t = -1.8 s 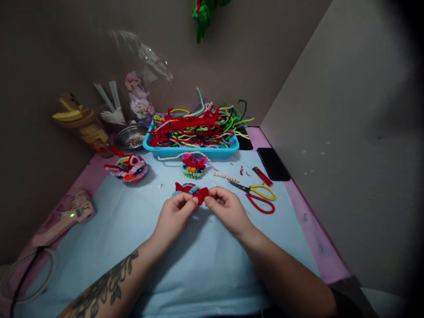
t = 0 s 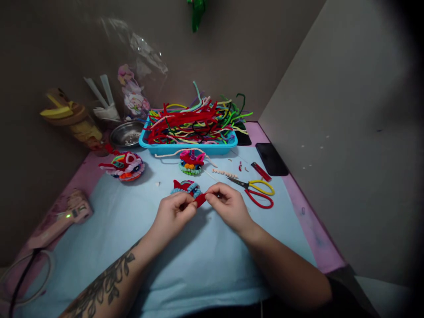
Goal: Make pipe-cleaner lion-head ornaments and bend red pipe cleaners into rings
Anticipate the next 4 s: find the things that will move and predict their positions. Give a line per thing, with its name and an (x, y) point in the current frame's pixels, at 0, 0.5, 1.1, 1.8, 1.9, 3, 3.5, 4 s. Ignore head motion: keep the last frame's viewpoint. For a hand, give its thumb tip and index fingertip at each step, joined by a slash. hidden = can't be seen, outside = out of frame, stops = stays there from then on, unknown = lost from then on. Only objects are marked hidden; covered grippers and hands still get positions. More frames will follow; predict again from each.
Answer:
red pipe-cleaner ear piece: (200, 200) (203, 197) (204, 197) (207, 192) (207, 192) (204, 177) (211, 178) (210, 182)
pink hot glue gun: (68, 216) (68, 216) (68, 216) (68, 216) (68, 216) hidden (66, 215) (133, 214)
left hand: (196, 204)/(194, 212) (199, 201)/(197, 207) (201, 201)/(204, 202) (113, 180)/(109, 180) (82, 197)/(78, 198) unknown
right hand: (207, 196)/(208, 198) (209, 193)/(210, 193) (212, 190)/(213, 193) (214, 186)/(214, 190) (214, 186)/(215, 190) (210, 170)/(210, 173) (219, 172)/(219, 174) (218, 175)/(216, 178)

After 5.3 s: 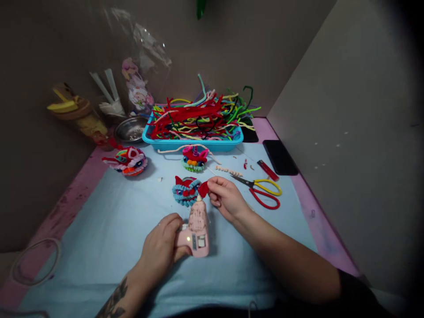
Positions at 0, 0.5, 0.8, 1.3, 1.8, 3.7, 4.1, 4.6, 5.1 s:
red pipe-cleaner ear piece: (203, 189) (204, 189) (204, 189) (205, 188) (205, 189) (229, 195) (220, 173) (204, 173) (196, 172)
pink hot glue gun: (195, 237) (195, 237) (195, 238) (196, 238) (197, 239) hidden (81, 200) stops
right hand: (207, 184)/(210, 187) (208, 184)/(211, 186) (208, 183)/(211, 186) (208, 183)/(211, 185) (208, 183)/(211, 186) (226, 186)/(225, 189) (227, 168)/(228, 172) (210, 166)/(211, 167) (201, 165)/(200, 167)

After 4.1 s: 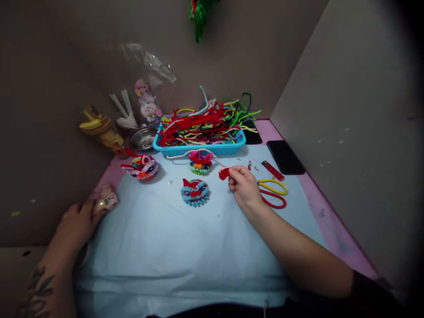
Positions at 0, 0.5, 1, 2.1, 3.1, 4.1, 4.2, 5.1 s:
red pipe-cleaner ear piece: (224, 174) (209, 175) (202, 174) (202, 178) (203, 183) stops
left hand: (103, 208)/(96, 206) (162, 187)/(163, 181) (184, 189)/(186, 182) (196, 207)/(184, 170) (201, 199)/(196, 186) (201, 199)/(195, 187) (201, 200)/(196, 187) (201, 200)/(197, 182)
right hand: (230, 169)/(231, 173) (215, 168)/(215, 169) (206, 168)/(205, 169) (204, 171)/(203, 174) (205, 177)/(204, 180) (206, 180)/(205, 182) (205, 180)/(205, 181) (206, 190)/(199, 183)

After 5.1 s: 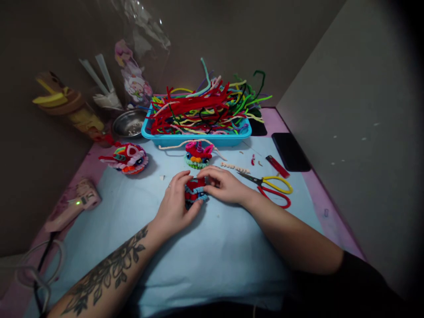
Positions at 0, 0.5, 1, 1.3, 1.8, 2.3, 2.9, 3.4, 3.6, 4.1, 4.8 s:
left hand: (199, 200)/(195, 180) (199, 200)/(201, 191) (199, 199)/(201, 189) (199, 200)/(200, 189) (199, 199)/(201, 189) (199, 199)/(200, 189) (199, 199)/(200, 189) (200, 199)/(200, 188) (200, 199)/(200, 188) (199, 200)/(196, 181) (180, 185)/(181, 174)
right hand: (206, 188)/(197, 180) (205, 186)/(198, 179) (205, 187)/(197, 180) (206, 184)/(197, 182) (205, 179)/(199, 179) (206, 180)/(201, 181) (206, 181)/(201, 181) (205, 186)/(200, 183) (204, 185)/(200, 182) (205, 185)/(198, 177) (205, 178)/(201, 179)

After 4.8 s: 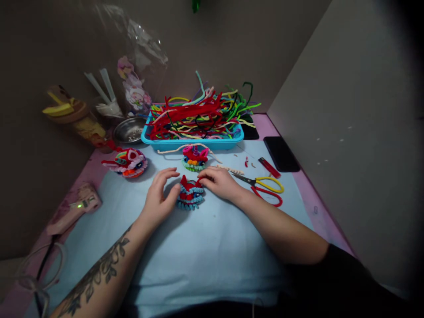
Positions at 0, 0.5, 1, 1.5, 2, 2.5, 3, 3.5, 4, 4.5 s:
red pipe-cleaner ear piece: (199, 184) (198, 185) (192, 190) (192, 191) (192, 195) (193, 194) (194, 195) (197, 195) (197, 198) (197, 198)
blue and red pipe-cleaner lion head: (189, 194) (187, 194) (186, 207) (186, 209) (186, 212) (188, 210) (190, 209) stops
left hand: (178, 186)/(179, 176) (174, 179)/(175, 169) (170, 182)/(175, 177) (177, 198)/(181, 198) (176, 199)/(178, 199) (185, 214)/(186, 189) (192, 224)/(193, 194) (192, 221)/(196, 198) (187, 219)/(196, 200) (185, 219)/(196, 201)
right hand: (201, 180)/(197, 180) (202, 181)/(197, 179) (210, 183)/(200, 179) (195, 190)/(188, 185) (194, 192)/(190, 192) (194, 192)/(188, 189) (196, 193)/(192, 196) (198, 193)/(194, 195) (198, 196)/(196, 199) (198, 198)/(197, 201)

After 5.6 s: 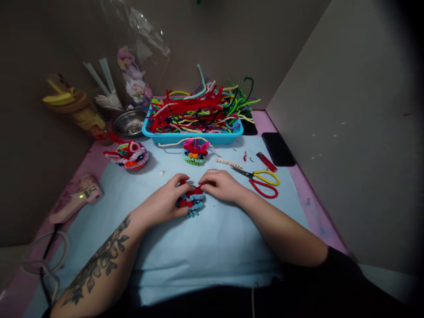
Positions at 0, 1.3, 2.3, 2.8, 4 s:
red pipe-cleaner ear piece: (199, 188) (191, 181) (191, 178) (191, 175) (186, 170)
blue and red pipe-cleaner lion head: (192, 201) (189, 196) (187, 193) (185, 188) (181, 185)
left hand: (188, 208)/(198, 191) (178, 188)/(181, 189) (174, 193)/(164, 189) (173, 196)/(163, 191) (163, 178)/(157, 184)
right hand: (203, 185)/(199, 186) (199, 184)/(195, 185) (201, 193)/(195, 184) (198, 190)/(194, 178) (205, 174)/(205, 178)

